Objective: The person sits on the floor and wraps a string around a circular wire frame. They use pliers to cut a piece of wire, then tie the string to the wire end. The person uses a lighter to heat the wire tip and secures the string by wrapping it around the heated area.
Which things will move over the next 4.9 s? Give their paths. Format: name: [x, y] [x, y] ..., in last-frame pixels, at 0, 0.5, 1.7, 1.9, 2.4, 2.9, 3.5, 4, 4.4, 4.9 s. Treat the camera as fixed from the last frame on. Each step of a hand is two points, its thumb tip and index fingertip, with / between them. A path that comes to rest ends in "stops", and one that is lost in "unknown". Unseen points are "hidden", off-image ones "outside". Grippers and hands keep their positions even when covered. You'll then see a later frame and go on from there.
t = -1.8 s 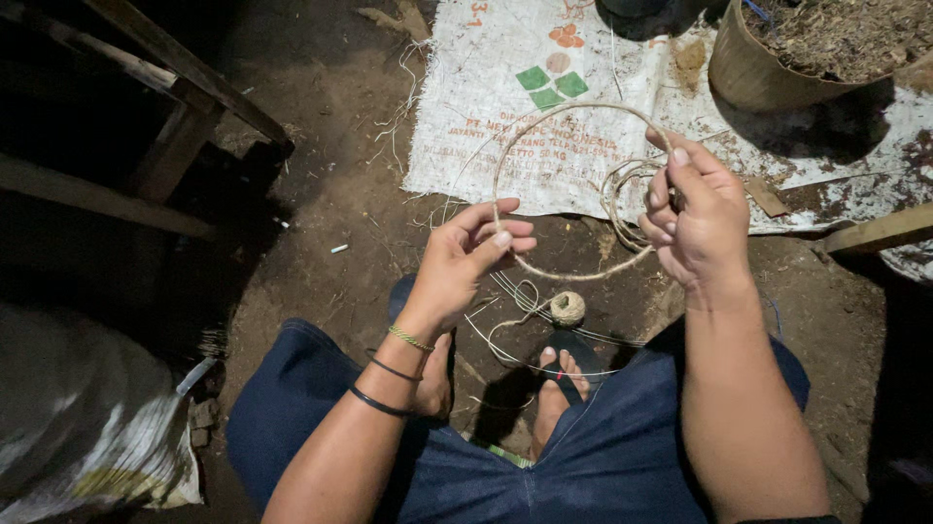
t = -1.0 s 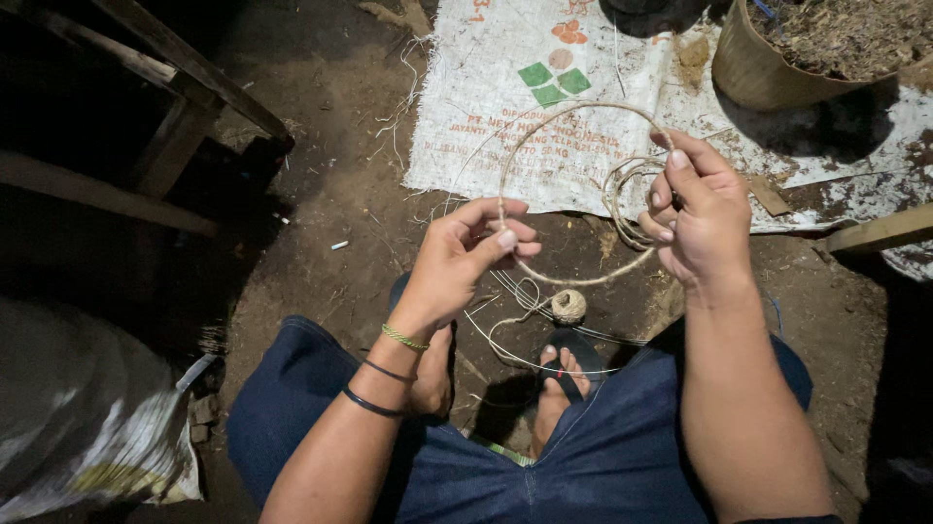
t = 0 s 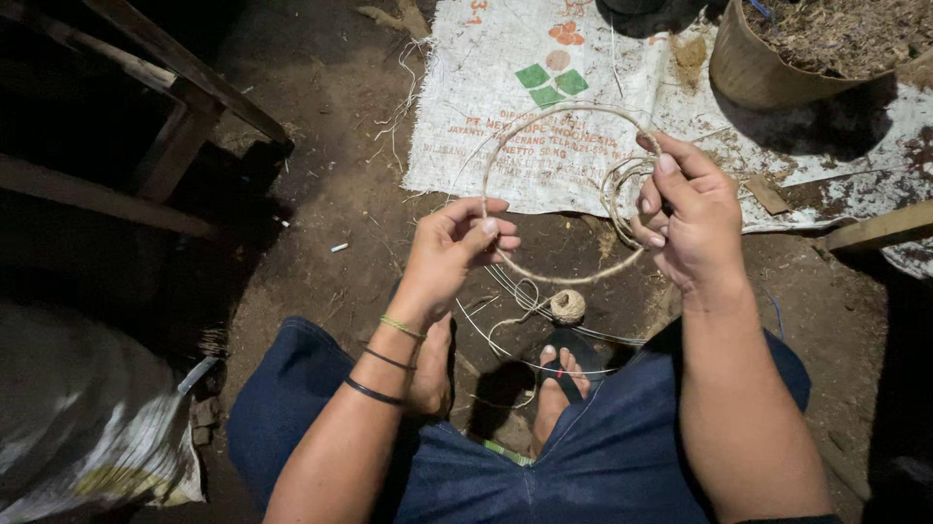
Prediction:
twine-wrapped wire ring: [570, 194] [551, 204] [539, 221] [533, 218] [538, 236] [497, 179] [537, 182] [620, 242] [650, 221] [650, 221]
left hand: [493, 224]/[502, 207] [468, 204]/[476, 183] [472, 207]/[481, 185] [466, 201]/[474, 181] [482, 210]/[493, 190] [429, 187]/[434, 166] [429, 171]/[438, 168] [560, 172]/[568, 162] [598, 184]/[606, 176] [567, 197]/[572, 187]
right hand: [661, 160]/[643, 144] [644, 160]/[623, 145] [622, 163]/[622, 205] [618, 161]/[617, 203] [608, 166]/[613, 208] [594, 186]/[578, 174] [596, 212]/[589, 205] [660, 260]/[653, 256] [669, 265]/[668, 273] [576, 298]/[579, 288]

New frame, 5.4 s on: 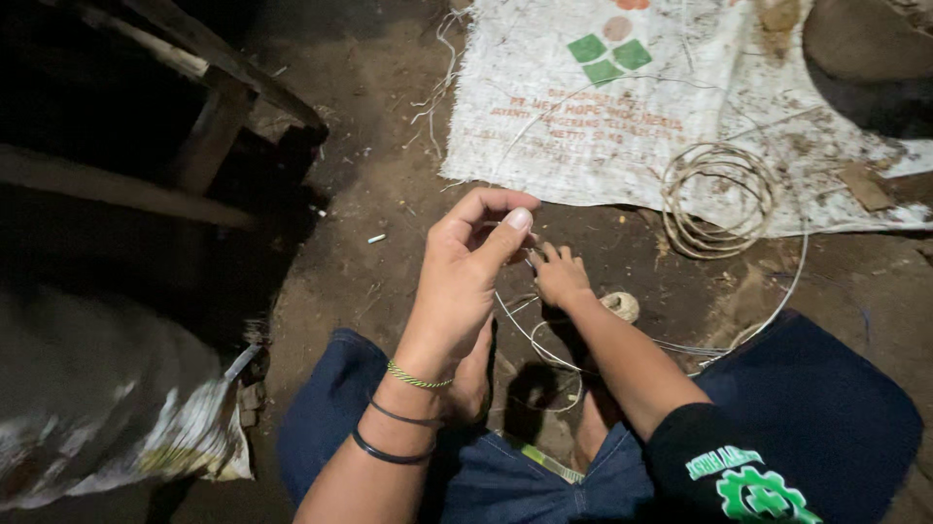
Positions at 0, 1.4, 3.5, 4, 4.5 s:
thin piece of metal wire: [534, 262] [553, 208] [488, 225] [550, 285] [550, 289]
gray metal pliers: hidden hidden hidden [678, 268] [647, 273]
left hand: [524, 217]/[533, 206] [579, 192]/[583, 162] [514, 198]/[531, 190] [599, 257]/[606, 256] [598, 269]/[592, 265]
right hand: [538, 283]/[533, 259] [563, 230]/[555, 223] unknown

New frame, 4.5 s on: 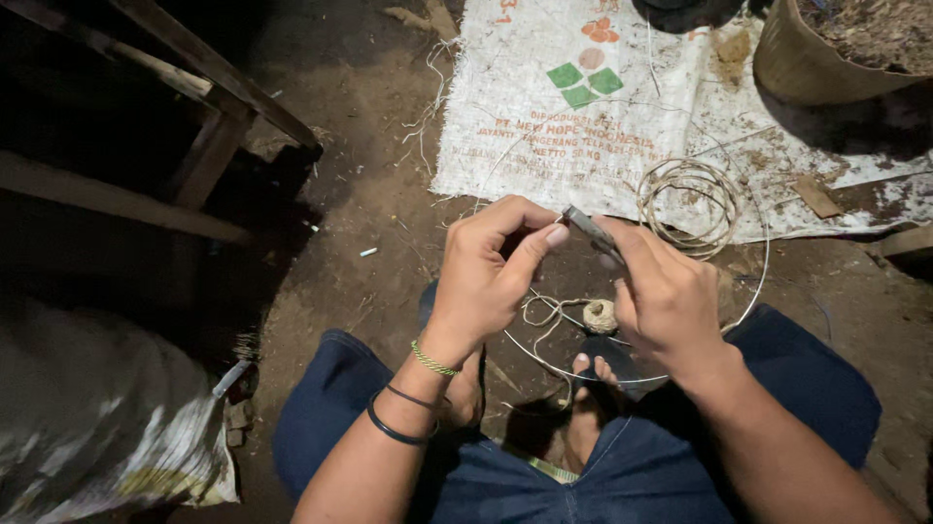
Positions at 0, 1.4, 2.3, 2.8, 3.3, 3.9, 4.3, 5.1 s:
thin piece of metal wire: [525, 277] [539, 285] [523, 282] [516, 289] [521, 291] [512, 283] [509, 275] [543, 287]
gray metal pliers: [604, 242] [620, 257] [600, 292] [598, 278] [603, 297] [592, 304] [588, 299] [606, 247]
left hand: [555, 231]/[551, 229] [574, 246]/[572, 235] [558, 251]/[557, 241] [546, 255]/[558, 234] [554, 262]/[559, 245] [541, 249]/[536, 256] [522, 239]/[523, 239] [562, 253]/[555, 249]
right hand: [626, 274]/[606, 221] [614, 279]/[625, 264] [597, 306]/[587, 313] [597, 300]/[586, 269] [595, 305]/[600, 313] [584, 300]/[563, 314] [591, 297]/[566, 294] [613, 266]/[608, 204]

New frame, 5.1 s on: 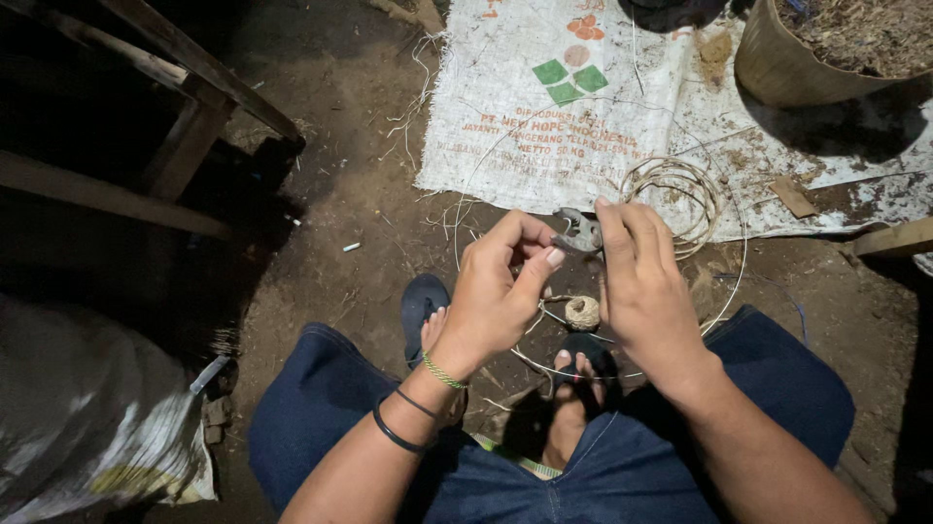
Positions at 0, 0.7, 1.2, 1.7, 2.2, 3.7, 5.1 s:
gray metal pliers: [599, 245] [601, 248] [599, 259] [600, 263] [598, 270] [596, 309] [609, 342]
left hand: [556, 251]/[549, 246] [565, 263]/[559, 260] [572, 271]/[567, 269] [569, 266]/[563, 266] [568, 264]/[562, 264] [551, 258]/[545, 257] [569, 291]/[550, 288]
right hand: [606, 264]/[602, 201] [615, 278]/[609, 219] [609, 281]/[595, 240] [600, 281]/[589, 251] [579, 275]/[575, 259] [591, 323]/[555, 324] [639, 328]/[630, 392]

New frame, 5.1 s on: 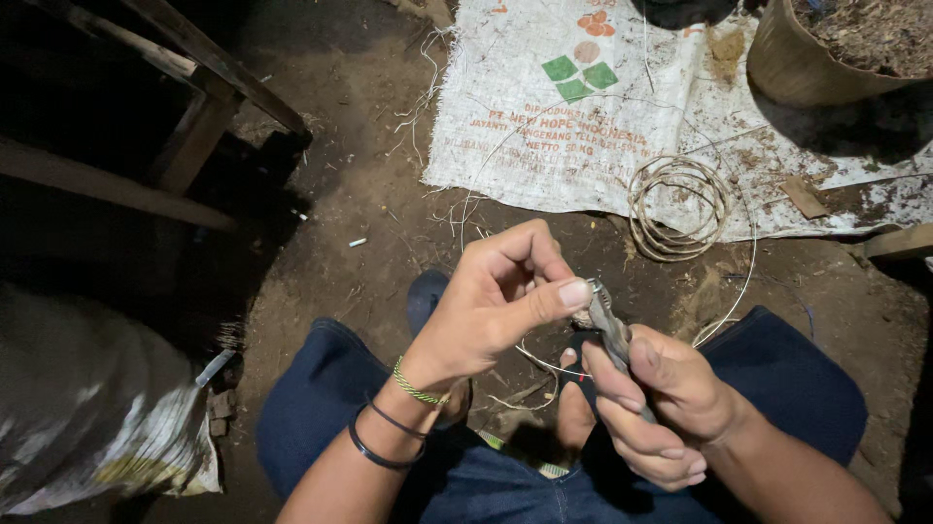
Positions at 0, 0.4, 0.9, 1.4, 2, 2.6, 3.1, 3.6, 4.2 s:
thin piece of metal wire: [545, 303] [511, 272] [441, 229] [413, 218] [514, 258] [481, 300] [463, 314] [466, 326] [464, 335]
gray metal pliers: [617, 346] [603, 334] [602, 282] [611, 254] [596, 255] [598, 253] [607, 255] [616, 268] [629, 281]
left hand: [578, 293]/[558, 290] [534, 242]/[531, 247] [440, 175]/[449, 187] [403, 157]/[413, 166] [547, 222]/[545, 216] [567, 244]/[565, 230] [566, 272]/[572, 245] [576, 287]/[581, 262] [582, 301]/[585, 283]
right hand: [647, 333]/[636, 397] [621, 331]/[583, 365] [590, 265]/[566, 272] [596, 249]/[578, 252] [587, 258]/[580, 252] [601, 262]/[595, 221] [602, 268]/[599, 238] [605, 271]/[597, 243] [615, 293]/[608, 280]

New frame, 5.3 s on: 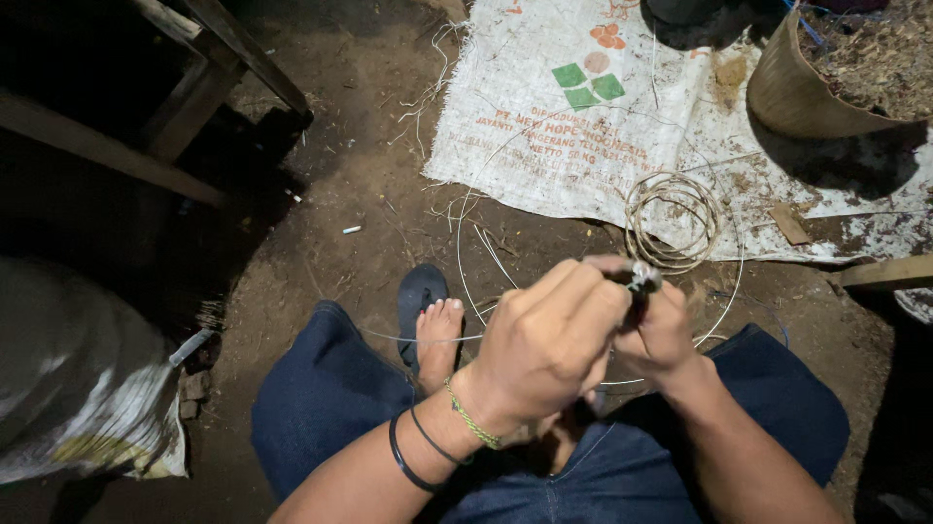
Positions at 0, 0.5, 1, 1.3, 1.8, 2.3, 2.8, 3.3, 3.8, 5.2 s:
thin piece of metal wire: [478, 336] [490, 235] [480, 235] [504, 255] [516, 238] [548, 208] [529, 181] [553, 173] [548, 179] [607, 271]
gray metal pliers: [639, 295] [677, 263] outside outside outside hidden hidden hidden hidden hidden
jute twine string: [527, 322] [527, 322] [527, 322] [527, 322] [527, 322] [527, 322] [527, 322] [527, 322] [518, 330] [596, 287]
left hand: [608, 323]/[608, 300] [511, 195]/[519, 185] [481, 207]/[487, 197] [512, 255]/[510, 235] [539, 239]/[535, 227] [550, 215]/[539, 216] [532, 186]/[524, 188] [549, 184]/[544, 187] [543, 193]/[540, 193] [601, 284]/[594, 255]
right hand: [608, 300]/[603, 267] [669, 285]/[673, 254] [923, 496]/[899, 484] outside outside [918, 475]/outside [529, 381]/[526, 372] [507, 416]/[487, 402] [483, 369]/[478, 357] [631, 276]/[687, 248]

